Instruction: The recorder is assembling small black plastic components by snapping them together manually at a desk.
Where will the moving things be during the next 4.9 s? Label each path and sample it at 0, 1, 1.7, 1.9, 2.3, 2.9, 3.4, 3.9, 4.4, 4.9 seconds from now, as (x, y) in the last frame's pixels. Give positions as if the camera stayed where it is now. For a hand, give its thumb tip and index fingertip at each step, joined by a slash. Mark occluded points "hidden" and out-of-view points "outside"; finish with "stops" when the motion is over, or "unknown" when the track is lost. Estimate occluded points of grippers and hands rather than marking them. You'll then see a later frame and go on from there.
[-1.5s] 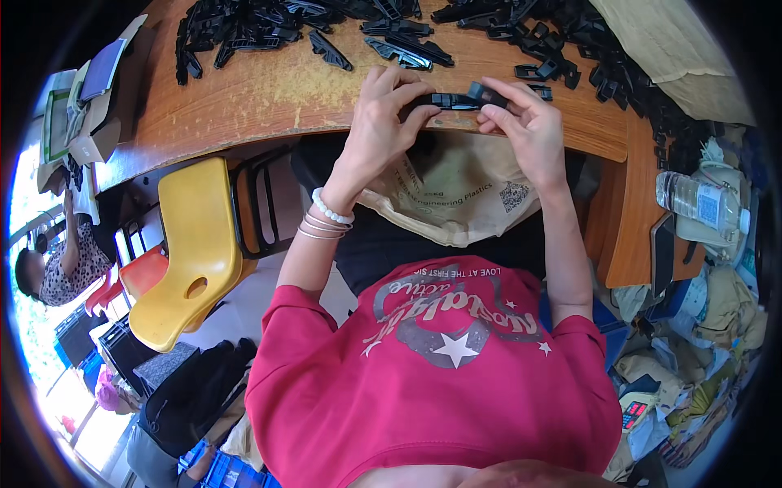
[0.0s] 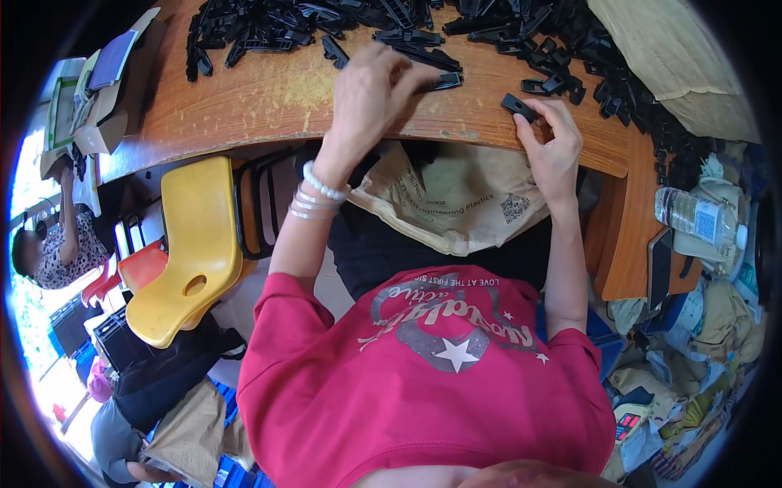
long black plastic clip base: (429, 56) (437, 77) (444, 109) (445, 109) (447, 152) hidden hidden hidden hidden hidden
small black plastic cap: (536, 87) (529, 85) (478, 107) (472, 109) (464, 156) hidden hidden hidden hidden hidden
long black plastic clip base: (408, 37) (408, 37) (408, 37) (408, 37) (408, 37) (423, 76) (446, 102) (448, 113) hidden hidden
small black plastic cap: hidden hidden hidden hidden hidden (532, 69) (479, 107) (460, 113) hidden hidden
long black plastic clip base: (335, 51) (335, 51) (335, 51) (335, 51) (335, 51) (335, 51) (335, 51) (335, 51) (405, 80) (443, 101)
left hand: (428, 79)/(411, 70) (439, 94)/(438, 87) (432, 115)/(435, 98) (434, 115)/(437, 98) (451, 123)/(441, 101) (428, 86)/(423, 71) (435, 107)/(436, 92) (436, 125)/(438, 104) (359, 71)/(375, 53) (394, 97)/(391, 82)
right hand: (517, 117)/(524, 102) (528, 92)/(534, 87) (490, 121)/(484, 100) (487, 119)/(482, 96) (482, 131)/(474, 119) (518, 75)/(525, 68) (492, 118)/(492, 98) (468, 123)/(466, 106) (515, 64)/(518, 57) (504, 87)/(508, 88)

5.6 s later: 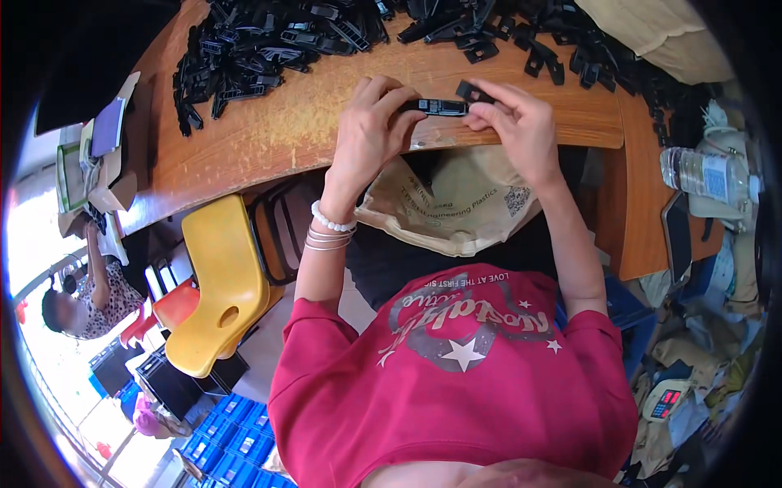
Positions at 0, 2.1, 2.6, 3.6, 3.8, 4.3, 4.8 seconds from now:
small black plastic cap: hidden (470, 105) (448, 108) hidden hidden hidden hidden
long black plastic clip base: hidden hidden hidden (440, 115) (437, 116) (448, 149) hidden
small black plastic cap: hidden (519, 73) (519, 73) (496, 89) (468, 109) (465, 153) hidden
left hand: (418, 113)/(414, 99) (419, 111)/(419, 97) (425, 116)/(427, 98) (419, 123)/(419, 105) (423, 127)/(421, 109) (445, 122)/(434, 100) (431, 87)/(417, 73)
right hand: (474, 109)/(467, 82) (471, 116)/(472, 94) (456, 118)/(456, 100) (497, 96)/(496, 77) (480, 121)/(475, 99) (481, 121)/(475, 109) (494, 76)/(499, 62)

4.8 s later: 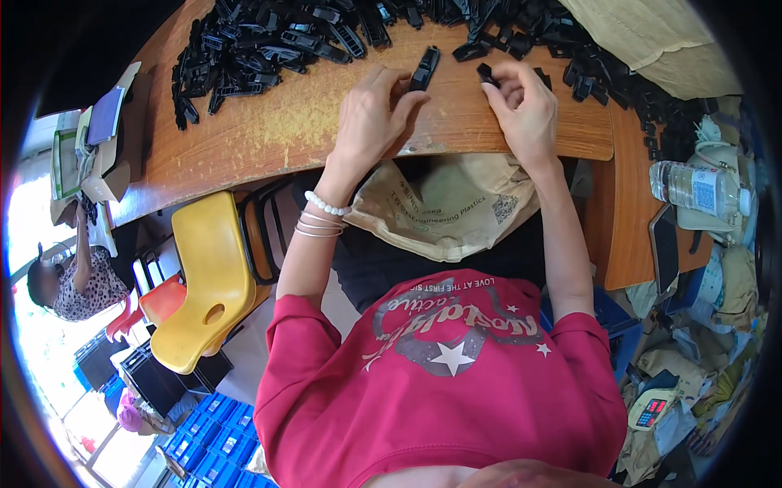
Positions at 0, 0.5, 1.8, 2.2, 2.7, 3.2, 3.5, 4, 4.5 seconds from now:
long black plastic clip base: (423, 71) (427, 113) hidden hidden hidden hidden hidden hidden hidden
small black plastic cap: (487, 76) (462, 107) hidden hidden hidden hidden hidden hidden hidden
long black plastic clip base: hidden hidden hidden (434, 77) (451, 109) (448, 119) (433, 163) hidden hidden
small black plastic cap: hidden hidden hidden hidden (509, 103) (464, 119) (452, 161) hidden hidden
long black plastic clip base: hidden hidden hidden hidden hidden hidden hidden (448, 70) (409, 97)
small black plastic cap: hidden hidden hidden hidden hidden hidden hidden (496, 51) (426, 88)
left hand: (422, 94)/(409, 79) (414, 122)/(416, 105) (408, 29)/(417, 18) (410, 104)/(420, 99) (437, 123)/(431, 112) (437, 125)/(436, 109) (442, 117)/(441, 91) (433, 71)/(435, 55) (400, 101)/(397, 87)
right hand: (485, 85)/(490, 72) (471, 118)/(466, 96) (419, 70)/(426, 70) (474, 98)/(480, 84) (507, 112)/(516, 99) (474, 126)/(473, 106) (473, 135)/(470, 119) (493, 73)/(496, 67) (419, 100)/(419, 87)

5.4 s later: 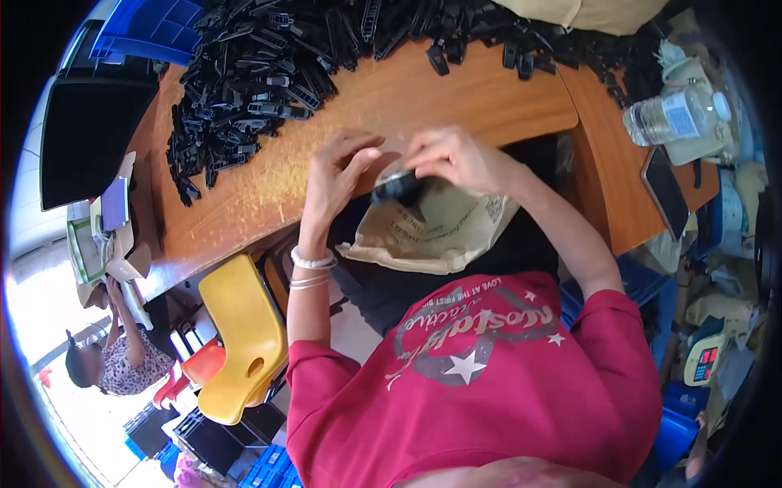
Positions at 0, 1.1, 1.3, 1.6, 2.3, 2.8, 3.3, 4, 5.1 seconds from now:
pile of black plastic parts: (275, 61) (304, 70) (311, 78) (311, 115) stops
long black plastic clip base: hidden hidden hidden hidden hidden (424, 72) (435, 139) (430, 137) hidden
small black plastic cap: hidden hidden hidden hidden (514, 84) (454, 130) (471, 103) (446, 137) hidden
long black plastic clip base: hidden hidden hidden hidden hidden hidden (423, 108) (423, 108) (429, 152)
small black plastic cap: hidden hidden hidden hidden hidden hidden hidden (468, 96) (464, 128)
left hand: (379, 153)/(378, 140) (450, 138)/(458, 100) (446, 131)/(450, 99) (429, 118)/(429, 90) (463, 92)/(450, 78) (433, 90)/(413, 90) (421, 142)/(419, 117) (420, 146)/(418, 132) (426, 160)/(422, 142)
right hand: (417, 169)/(406, 160) outside outside (496, 52)/(482, 44) (504, 91)/(510, 74) (452, 143)/(450, 120) (476, 122)/(475, 102) (449, 148)/(446, 129) (473, 137)/(469, 116)

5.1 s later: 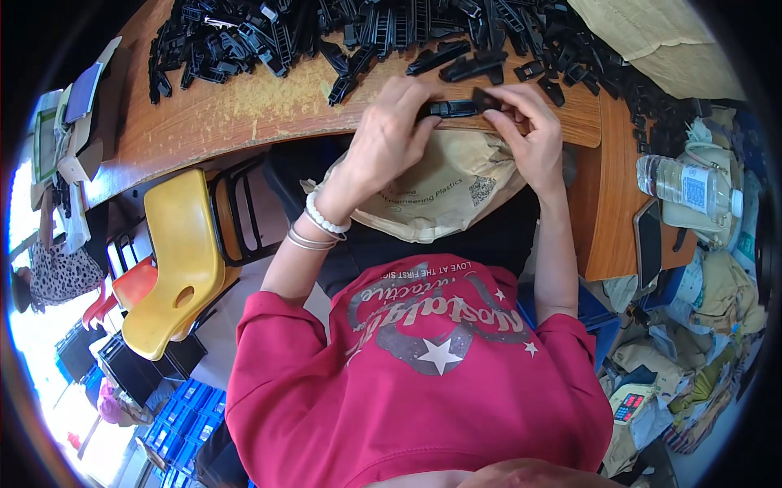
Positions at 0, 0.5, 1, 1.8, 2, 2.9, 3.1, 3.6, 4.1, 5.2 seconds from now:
long black plastic clip base: (472, 68) (472, 68) (479, 62) (458, 90) (478, 91) (472, 120) (472, 120) hidden hidden hidden
small black plastic cap: hidden hidden hidden (527, 79) (530, 84) (484, 123) (484, 123) hidden hidden hidden
long black plastic clip base: hidden hidden hidden hidden hidden (413, 21) (413, 19) (441, 87) (445, 96) hidden
small black plastic cap: hidden hidden hidden hidden hidden (552, 90) (553, 90) (483, 86) (460, 96) hidden
small black plastic cap: hidden hidden hidden hidden hidden (530, 70) (530, 70) (530, 70) (530, 70) (494, 98)
left hand: (433, 117)/(437, 97) (432, 117)/(433, 100) (468, 81)/(467, 56) (447, 99)/(446, 81) (458, 98)/(475, 79) (454, 98)/(454, 80) (435, 73)/(431, 57) (423, 98)/(423, 79) (432, 104)/(433, 87) (442, 105)/(445, 84)
right hand: (490, 113)/(495, 91) (477, 122)/(476, 98) (489, 79)/(502, 55) (535, 75)/(522, 64) (526, 95)/(525, 74) (497, 114)/(496, 96) (547, 90)/(564, 76) (488, 95)/(482, 75) (470, 107)/(464, 90) (495, 109)/(496, 79)

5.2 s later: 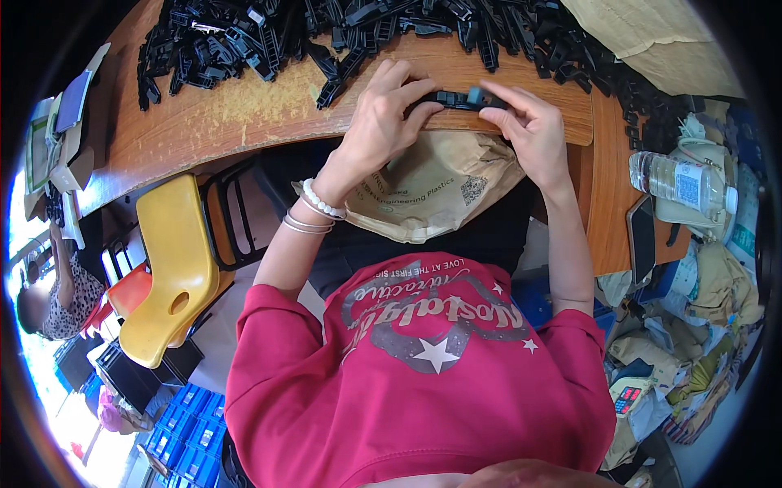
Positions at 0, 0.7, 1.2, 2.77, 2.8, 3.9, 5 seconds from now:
long black plastic clip base: (447, 99) (427, 149) hidden hidden hidden hidden hidden
long black plastic clip base: hidden hidden hidden hidden hidden (358, 67) (402, 82)
small black plastic cap: hidden hidden hidden hidden hidden (543, 79) (442, 76)
left hand: (433, 105)/(435, 84) (455, 113)/(452, 85) (484, 113)/(484, 94) (452, 82)/(437, 70) (448, 85)/(436, 72) (346, 85)/(349, 72) (386, 91)/(384, 75)
right hand: (486, 108)/(487, 78) (490, 108)/(483, 100) (534, 81)/(545, 69) (529, 81)/(545, 70) (526, 83)/(542, 71) (530, 82)/(537, 69) (452, 86)/(448, 68)

